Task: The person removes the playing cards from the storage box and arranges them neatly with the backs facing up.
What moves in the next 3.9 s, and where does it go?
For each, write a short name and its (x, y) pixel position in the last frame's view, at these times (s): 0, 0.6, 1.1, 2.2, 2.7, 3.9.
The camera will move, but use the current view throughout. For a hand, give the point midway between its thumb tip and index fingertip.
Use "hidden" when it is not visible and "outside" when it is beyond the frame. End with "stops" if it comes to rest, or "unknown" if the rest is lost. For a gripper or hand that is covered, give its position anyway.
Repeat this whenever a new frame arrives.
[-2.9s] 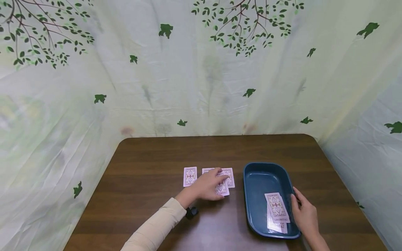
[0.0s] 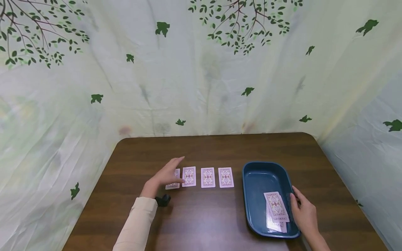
left hand: (180, 170) (230, 180) (251, 189) (267, 207) (268, 211) (274, 211)

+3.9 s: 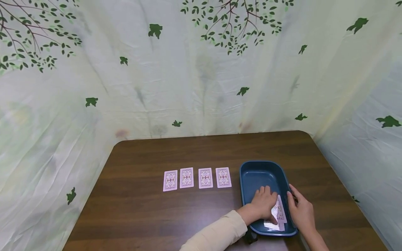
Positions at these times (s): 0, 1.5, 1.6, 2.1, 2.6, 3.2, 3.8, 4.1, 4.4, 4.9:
pink-backed playing card: (272, 208) (267, 199) (264, 199) (239, 186) (228, 191) (223, 203) (224, 205) (225, 203) stops
left hand: (271, 210) (263, 202) (260, 200) (234, 187) (223, 192) (219, 205) stops

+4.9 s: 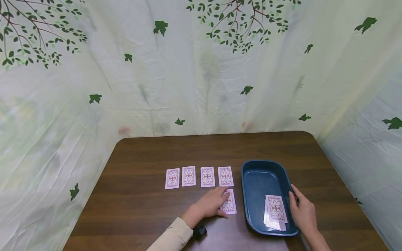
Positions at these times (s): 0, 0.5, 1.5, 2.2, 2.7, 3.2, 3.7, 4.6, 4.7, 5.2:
left hand: (224, 204) (223, 204) (225, 202) (241, 196) (254, 197) (263, 203) (268, 206) (271, 211) stops

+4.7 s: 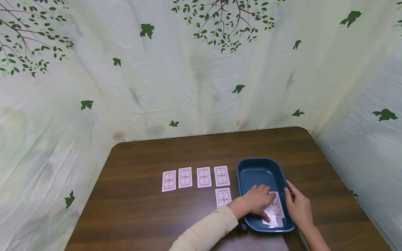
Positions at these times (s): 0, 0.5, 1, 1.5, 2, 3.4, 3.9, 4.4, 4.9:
pink-backed playing card: (273, 205) (274, 208) (274, 210) (270, 211) (271, 210) (268, 201) (258, 194) (218, 192) (202, 207)
left hand: (268, 208) (268, 206) (269, 208) (271, 208) (271, 208) (270, 205) (256, 194) (216, 192) (200, 209)

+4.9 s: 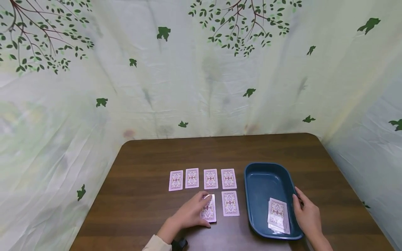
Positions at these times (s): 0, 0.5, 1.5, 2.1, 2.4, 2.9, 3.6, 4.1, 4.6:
left hand: (206, 210) (208, 209) (209, 206) (210, 204) (221, 199) (246, 201) (269, 207) (275, 213) (278, 216)

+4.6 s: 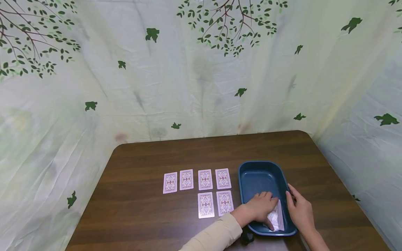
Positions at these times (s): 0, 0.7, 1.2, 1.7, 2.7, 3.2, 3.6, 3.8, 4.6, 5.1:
pink-backed playing card: (270, 213) (270, 214) (273, 213) (272, 210) (258, 194) (227, 188) (202, 195) (191, 202) (184, 207) (183, 205)
left hand: (271, 214) (273, 216) (274, 218) (273, 214) (259, 199) (228, 192) (203, 195) (190, 203) (183, 209) (182, 207)

